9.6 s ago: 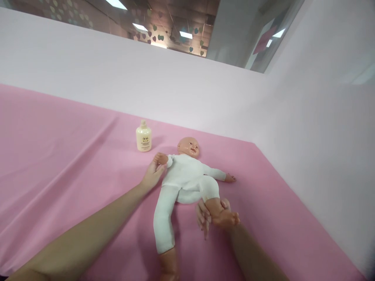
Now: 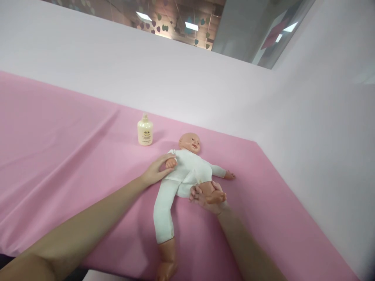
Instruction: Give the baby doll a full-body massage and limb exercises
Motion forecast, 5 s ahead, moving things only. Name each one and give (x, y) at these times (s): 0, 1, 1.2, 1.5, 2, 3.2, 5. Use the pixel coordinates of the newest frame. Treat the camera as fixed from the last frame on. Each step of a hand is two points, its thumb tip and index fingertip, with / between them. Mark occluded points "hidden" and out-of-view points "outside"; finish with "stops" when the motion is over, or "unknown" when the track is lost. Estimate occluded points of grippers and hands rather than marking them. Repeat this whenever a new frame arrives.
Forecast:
left hand: (173, 167)/(175, 157) (146, 145)/(149, 143) (164, 155)/(163, 147) (174, 173)/(179, 162) (166, 157)/(164, 147) (173, 170)/(175, 159) (175, 172)/(178, 162)

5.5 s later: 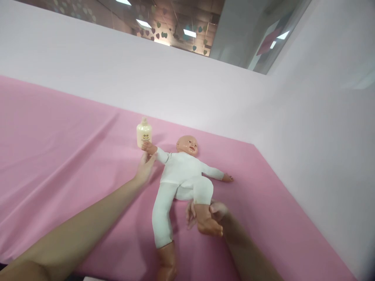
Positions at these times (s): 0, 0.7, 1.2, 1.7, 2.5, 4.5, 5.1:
left hand: (157, 152)/(156, 146) (150, 149)/(151, 145) (173, 175)/(177, 165) (161, 155)/(159, 148) (144, 148)/(148, 147) (152, 150)/(153, 145) (171, 172)/(175, 162)
right hand: (212, 213)/(193, 219) (215, 230)/(194, 234) (208, 180)/(199, 191) (213, 196)/(198, 207) (212, 234)/(197, 229) (216, 226)/(199, 231) (209, 179)/(199, 188)

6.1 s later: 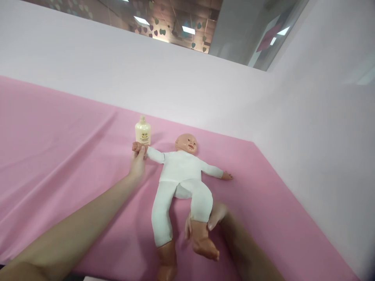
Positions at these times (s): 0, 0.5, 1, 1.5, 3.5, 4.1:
left hand: (144, 145)/(144, 144) (173, 174)/(177, 165) (162, 156)/(162, 149) (139, 148)/(140, 150) (141, 146)/(145, 146) (173, 173)/(178, 166)
right hand: (212, 226)/(194, 231) (206, 179)/(197, 190) (210, 198)/(194, 208) unknown

